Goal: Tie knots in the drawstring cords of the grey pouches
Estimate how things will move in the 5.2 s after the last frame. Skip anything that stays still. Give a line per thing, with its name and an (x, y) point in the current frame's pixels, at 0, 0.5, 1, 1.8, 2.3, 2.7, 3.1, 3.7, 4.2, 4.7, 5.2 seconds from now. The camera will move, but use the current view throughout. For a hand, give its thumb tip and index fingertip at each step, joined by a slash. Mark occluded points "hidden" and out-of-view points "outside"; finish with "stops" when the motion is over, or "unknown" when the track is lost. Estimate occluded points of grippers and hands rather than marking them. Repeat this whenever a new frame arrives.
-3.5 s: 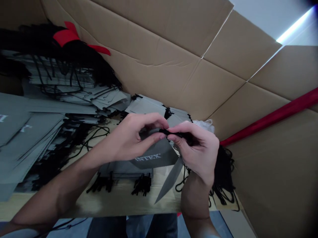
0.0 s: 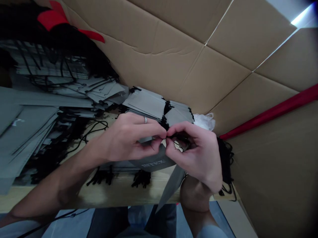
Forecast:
grey INTEX drawstring pouch: (148, 162) (139, 170) (147, 162) (142, 165) (142, 164) (145, 149) (141, 156) (139, 159) (140, 157) (135, 161) (137, 155)
grey INTEX drawstring pouch: (172, 184) (179, 183) (168, 182) (169, 177) (166, 179) (178, 170) (179, 170) (185, 181) (178, 173) (175, 172) (175, 166)
left hand: (158, 137)/(163, 142) (161, 141)/(162, 143) (161, 136)/(160, 145) (164, 138)/(164, 137) (164, 138)/(166, 134) (163, 129)/(168, 127) (163, 133)/(173, 127) (161, 136)/(164, 130) (157, 136)/(159, 146) (157, 140)/(156, 144) (162, 135)/(162, 137)
right hand: (170, 140)/(166, 138) (168, 144)/(169, 139) (169, 137)/(167, 136) (171, 135)/(172, 132) (172, 133)/(174, 132) (175, 130)/(181, 120) (176, 128)/(176, 134) (163, 144)/(166, 124) (165, 141)/(168, 140) (163, 141)/(168, 138) (172, 130)/(174, 130)

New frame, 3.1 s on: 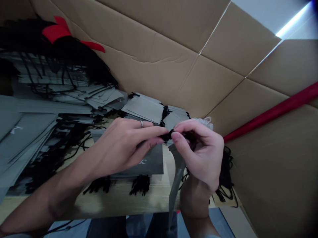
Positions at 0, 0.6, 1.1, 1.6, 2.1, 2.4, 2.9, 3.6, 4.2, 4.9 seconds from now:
grey INTEX drawstring pouch: (139, 162) (137, 165) (138, 163) (133, 167) (135, 161) (134, 164) (135, 164) (134, 172) (145, 164) (141, 166)
grey INTEX drawstring pouch: (176, 175) (182, 187) (175, 178) (172, 178) (172, 171) (173, 172) (170, 180) (173, 174) (177, 175) (174, 179)
left hand: (161, 138)/(170, 133) (158, 141)/(162, 135) (155, 142)/(157, 151) (155, 146)/(153, 150) (159, 140)/(160, 143) (155, 138)/(152, 148) (156, 138)/(153, 151) (156, 137)/(154, 148) (163, 135)/(167, 134) (155, 130)/(163, 139)
right hand: (173, 133)/(173, 139) (161, 149)/(163, 130) (163, 147)/(165, 146) (160, 146)/(165, 144) (169, 136)/(170, 136) (165, 141)/(169, 136) (159, 146)/(162, 146) (159, 142)/(164, 132) (164, 137)/(173, 134) (168, 139)/(167, 137)

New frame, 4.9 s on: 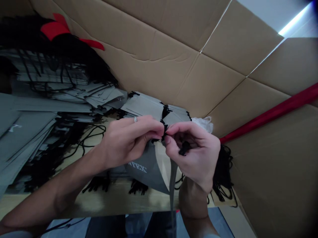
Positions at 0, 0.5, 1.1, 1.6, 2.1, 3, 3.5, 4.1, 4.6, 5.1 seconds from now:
grey INTEX drawstring pouch: (140, 165) (132, 171) (133, 158) (133, 155) (131, 154) (122, 163) (129, 168) (127, 177) (118, 154) (127, 151)
grey INTEX drawstring pouch: (173, 178) (165, 168) (171, 175) (173, 173) (163, 165) (171, 161) (164, 168) (158, 175) (142, 167) (151, 171)
left hand: (154, 129)/(162, 138) (162, 133)/(163, 138) (156, 136)/(153, 148) (155, 137)/(156, 144) (150, 131)/(159, 142) (159, 128)/(162, 130) (163, 131)/(167, 128) (176, 142)/(165, 147) (151, 134)/(159, 132) (159, 127)/(158, 130)
right hand: (167, 138)/(167, 136) (165, 136)/(169, 123) (157, 147)/(163, 146) (155, 149)/(162, 141) (162, 138)/(167, 138) (189, 136)/(185, 132) (187, 135)/(185, 132) (173, 134)/(184, 141) (171, 133)/(172, 136) (169, 136)/(171, 137)

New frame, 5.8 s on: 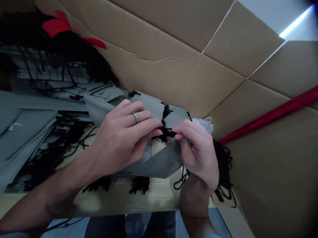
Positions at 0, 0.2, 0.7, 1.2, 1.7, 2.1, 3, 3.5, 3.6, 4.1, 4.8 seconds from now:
grey INTEX drawstring pouch: (119, 136) (119, 135) (119, 135) (124, 138) (143, 159) (141, 157) (145, 164) (140, 175) (130, 183) (122, 195) (110, 198)
grey INTEX drawstring pouch: (159, 163) (163, 164) (163, 165) (161, 165) (166, 163) (158, 167) (163, 175) (171, 179) (175, 179) (178, 197) (166, 183)
left hand: (159, 128)/(161, 130) (159, 127)/(162, 131) (160, 131)/(164, 133) (162, 132)/(163, 133) (160, 133)/(163, 140) (157, 138)/(161, 142) (156, 140)/(157, 142) (158, 143)/(153, 157) (160, 146)/(158, 162) (169, 151)/(151, 172) (157, 149)/(154, 168)
right hand: (174, 133)/(167, 139) (175, 133)/(168, 140) (175, 131)/(170, 140) (173, 133)/(171, 139) (161, 139)/(166, 136) (157, 142)/(161, 142) (157, 146)/(162, 145) (160, 148)/(169, 144) (163, 148)/(170, 142) (171, 158)/(178, 151) (158, 171)/(170, 151)

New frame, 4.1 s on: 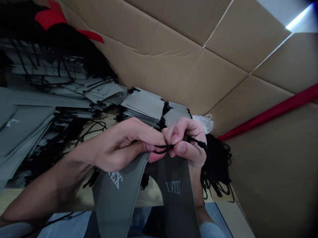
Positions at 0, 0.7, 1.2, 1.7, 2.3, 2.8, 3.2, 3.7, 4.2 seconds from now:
grey INTEX drawstring pouch: (118, 190) (106, 193) (108, 198) (119, 175) (122, 168) (117, 170) (114, 172) (112, 181) (136, 181)
grey INTEX drawstring pouch: (175, 192) (164, 178) (176, 198) (181, 173) (166, 171) (164, 158) (171, 170) (158, 152) (171, 143)
left hand: (167, 147)/(149, 167) (155, 145)/(151, 163) (145, 154)/(135, 175) (147, 134)/(146, 150) (142, 129)/(149, 140) (137, 135)/(142, 148) (140, 132)/(141, 146) (147, 135)/(137, 153) (155, 136)/(161, 138)
right hand: (168, 153)/(176, 146) (156, 167)/(168, 146) (166, 173)/(170, 157) (157, 151)/(170, 132) (166, 124)/(164, 124) (169, 127)/(169, 132) (152, 143)/(158, 123) (162, 134)/(158, 139) (172, 117)/(170, 123)

